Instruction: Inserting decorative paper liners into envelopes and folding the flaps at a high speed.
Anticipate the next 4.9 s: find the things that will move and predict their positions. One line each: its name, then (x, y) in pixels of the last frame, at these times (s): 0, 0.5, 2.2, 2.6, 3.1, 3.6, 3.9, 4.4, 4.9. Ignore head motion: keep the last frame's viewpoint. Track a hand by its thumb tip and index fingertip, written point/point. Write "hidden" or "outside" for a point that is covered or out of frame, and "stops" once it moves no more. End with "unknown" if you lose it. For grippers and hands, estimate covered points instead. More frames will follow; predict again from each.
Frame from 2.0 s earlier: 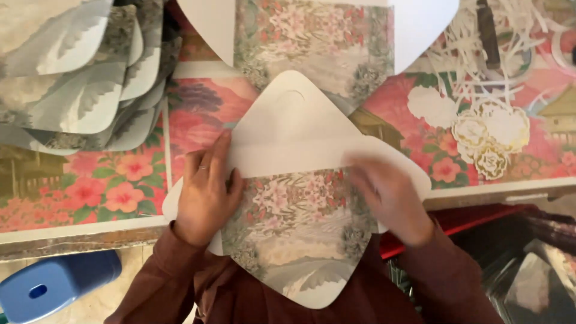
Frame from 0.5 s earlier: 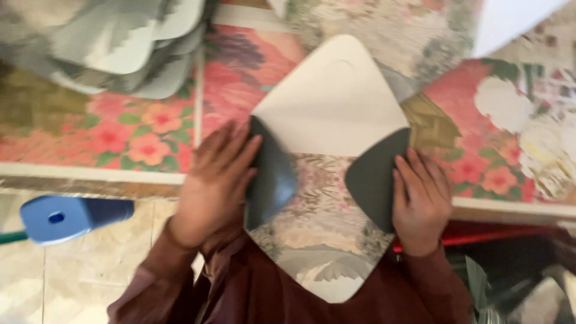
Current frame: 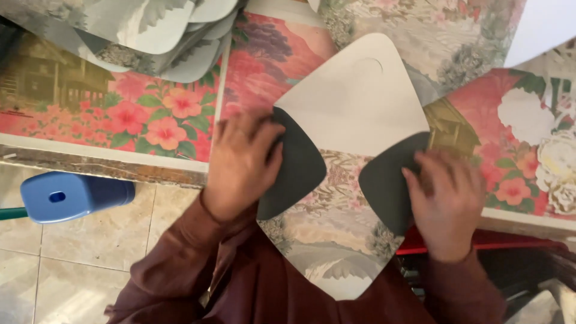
dark green envelope with floral liner: (344, 171) (340, 178) outside outside stops
dark green envelope with floral liner: (423, 22) (423, 22) outside (358, 166) (348, 165) (350, 163) (349, 165) (356, 165) (355, 162)
left hand: (278, 144)/(281, 123) (284, 141)/(312, 118) (169, 83)/outside (294, 136)/(307, 99) (278, 125)/(290, 92) (284, 119)/(291, 112) (269, 124)/(263, 103) (295, 146)/(295, 112) (293, 135)/(300, 79)
right hand: (409, 166)/(421, 150) (405, 165)/(405, 141) (445, 103)/(441, 96) (382, 260)/(370, 232) (445, 140)/(448, 128) (533, 180)/(526, 163) (432, 163)/(441, 138) (419, 163)/(416, 148) (424, 157)/(453, 100)

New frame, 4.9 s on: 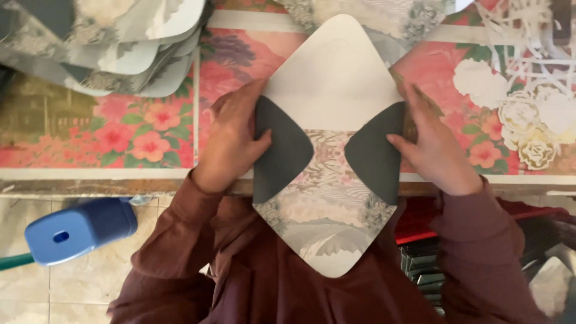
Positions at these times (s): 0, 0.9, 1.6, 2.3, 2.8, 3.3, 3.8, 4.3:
dark green envelope with floral liner: (328, 151) (327, 162) outside outside outside hidden hidden hidden
dark green envelope with floral liner: (378, 11) (378, 11) outside (345, 151) (339, 150) (329, 161) (337, 155) (332, 152)
left hand: (267, 134)/(262, 81) (264, 156)/(278, 136) outside (272, 125)/(276, 88) (267, 121)/(271, 111) (257, 120)/(263, 116) (247, 118)/(250, 106) (276, 156)/(271, 122)
right hand: (390, 137)/(404, 81) (365, 174)/(342, 171) (400, 52)/(388, 44) (407, 129)/(413, 112) (421, 123)/(417, 115) (422, 131)/(416, 120) (405, 153)/(411, 129) (400, 151)/(398, 136)

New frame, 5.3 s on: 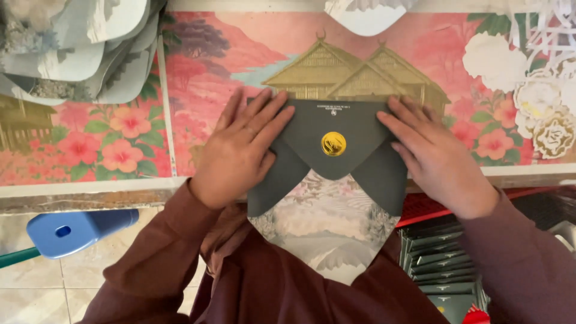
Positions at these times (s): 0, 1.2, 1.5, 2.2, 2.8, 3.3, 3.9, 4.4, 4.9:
dark green envelope with floral liner: (328, 169) (100, 13) outside outside outside hidden hidden hidden hidden
dark green envelope with floral liner: (367, 11) outside outside (330, 150) (330, 148) (323, 150) (325, 146) (325, 144) (321, 154)
right hand: (393, 143)/(381, 111) (387, 23)/outside (387, 37)/(399, 26) (428, 103)/(432, 84) (465, 116)/(463, 106) (411, 132)/(411, 114) (404, 130)/(403, 117) (398, 130)/(396, 117) (395, 131)/(421, 71)

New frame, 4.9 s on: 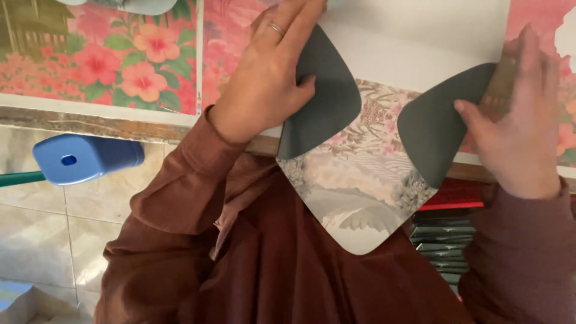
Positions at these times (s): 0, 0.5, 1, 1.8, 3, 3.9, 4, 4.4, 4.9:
dark green envelope with floral liner: (378, 112) (379, 122) (380, 118) (375, 121) outside hidden hidden hidden hidden
dark green envelope with floral liner: hidden hidden hidden hidden outside (373, 116) (374, 115) (372, 115) (373, 107)
left hand: (305, 73)/(328, 3) (364, 101)/(424, 74) (366, 107)/(430, 67) (387, 150)/(419, 89) outside (291, 70)/(304, 19) (289, 64)/(300, 29) (292, 58)/(298, 42) (292, 61)/(290, 39)
right hand: (460, 103)/(524, 31) (450, 97)/(443, 62) (465, 110)/(479, 81) (410, 133)/(420, 102) outside (466, 94)/(486, 64) (486, 77)/(504, 55) (480, 84)/(483, 70) (475, 104)/(494, 68)

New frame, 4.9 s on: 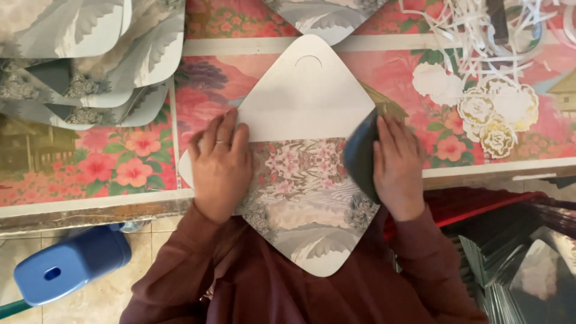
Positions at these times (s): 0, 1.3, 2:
left hand: (243, 140)/(239, 127) (240, 159)/(242, 141) (241, 150)/(241, 115)
right hand: (379, 143)/(379, 119) (364, 141)/(361, 136) (368, 141)/(366, 121)

